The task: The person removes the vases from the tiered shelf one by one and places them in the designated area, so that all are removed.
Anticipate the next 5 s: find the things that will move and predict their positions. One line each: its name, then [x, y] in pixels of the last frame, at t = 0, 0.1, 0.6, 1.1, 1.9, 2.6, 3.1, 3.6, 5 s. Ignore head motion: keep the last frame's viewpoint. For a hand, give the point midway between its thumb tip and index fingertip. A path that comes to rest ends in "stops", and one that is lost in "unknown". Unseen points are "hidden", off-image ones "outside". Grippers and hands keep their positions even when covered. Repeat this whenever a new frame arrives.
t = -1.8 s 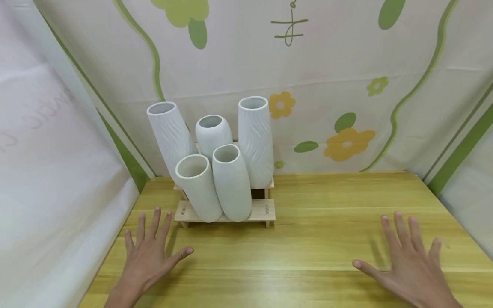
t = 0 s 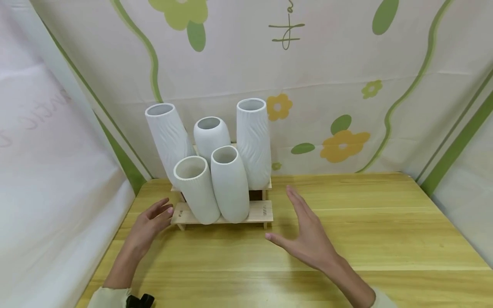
smooth white tapered vase: [230, 185] [230, 185] [230, 185] [230, 185] [230, 184] [230, 184] [231, 186] [238, 190] [266, 190]
right hand: [276, 212] [272, 212] [255, 207] [246, 201] [236, 194] [231, 193] [233, 195] [240, 199] [268, 200]

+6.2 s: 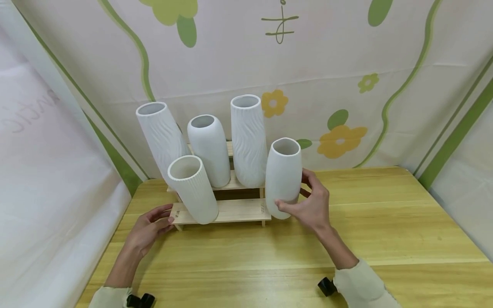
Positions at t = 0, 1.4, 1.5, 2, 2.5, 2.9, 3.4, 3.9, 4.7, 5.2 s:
smooth white tapered vase: [283, 178] [295, 157] [293, 156] [287, 154] [284, 156] [281, 155] [286, 155] stops
right hand: [286, 186] [296, 163] [295, 162] [289, 158] [286, 160] [283, 161] [286, 159] [287, 159] [291, 165] [292, 170]

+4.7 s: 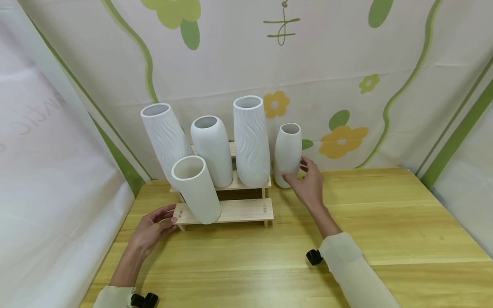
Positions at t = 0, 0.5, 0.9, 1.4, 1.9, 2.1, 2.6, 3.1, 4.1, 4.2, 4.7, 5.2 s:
right hand: [293, 165] [294, 170] [288, 181] [266, 195] [240, 201] [230, 201] [215, 197] [208, 196] [198, 196] [198, 196] [196, 197] [202, 198]

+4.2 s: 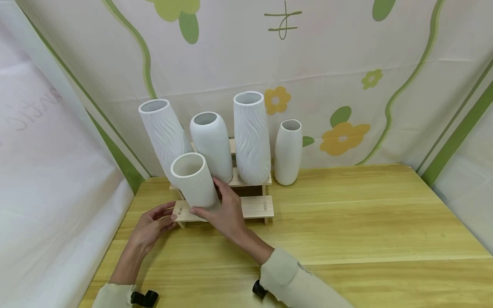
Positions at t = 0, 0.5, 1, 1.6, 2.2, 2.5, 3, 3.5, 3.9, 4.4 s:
white ribbed cylindrical vase: [196, 187] [197, 187] [202, 189] [214, 191] [225, 191] [230, 191] [240, 191] [247, 192] [256, 193] [266, 192]
right hand: [198, 194] [196, 195] [202, 195] [213, 198] [225, 199] [230, 199] [239, 200] [246, 201] [255, 202] [264, 203]

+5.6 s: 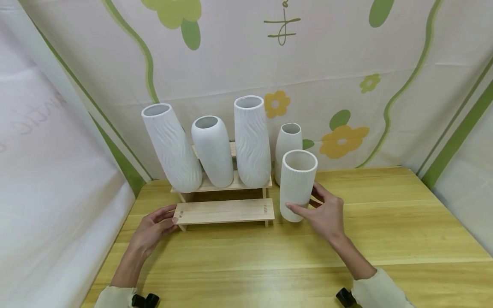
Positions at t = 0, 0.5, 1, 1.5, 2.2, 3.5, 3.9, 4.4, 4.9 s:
white ribbed cylindrical vase: [297, 186] [310, 179] [316, 174] [320, 167] [318, 164] [314, 158] stops
right hand: [297, 193] [309, 186] [316, 181] [320, 173] [320, 168] [314, 163] [313, 162] [313, 161] [319, 164]

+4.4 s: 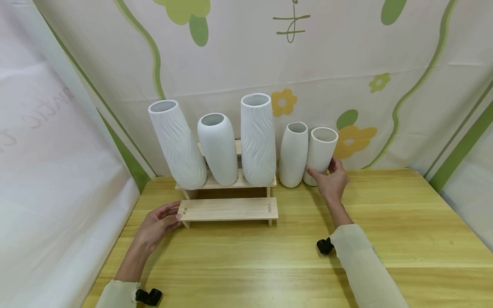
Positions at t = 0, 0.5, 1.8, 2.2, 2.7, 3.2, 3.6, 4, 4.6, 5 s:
tall white wavy-textured vase: [258, 139] [258, 139] [258, 139] [258, 139] [258, 139] [258, 139] [258, 139] [262, 141] [264, 142] [269, 144]
right hand: [319, 161] [325, 164] [285, 160] [272, 159] [260, 157] [259, 157] [257, 157] [261, 159] [263, 161] [267, 164]

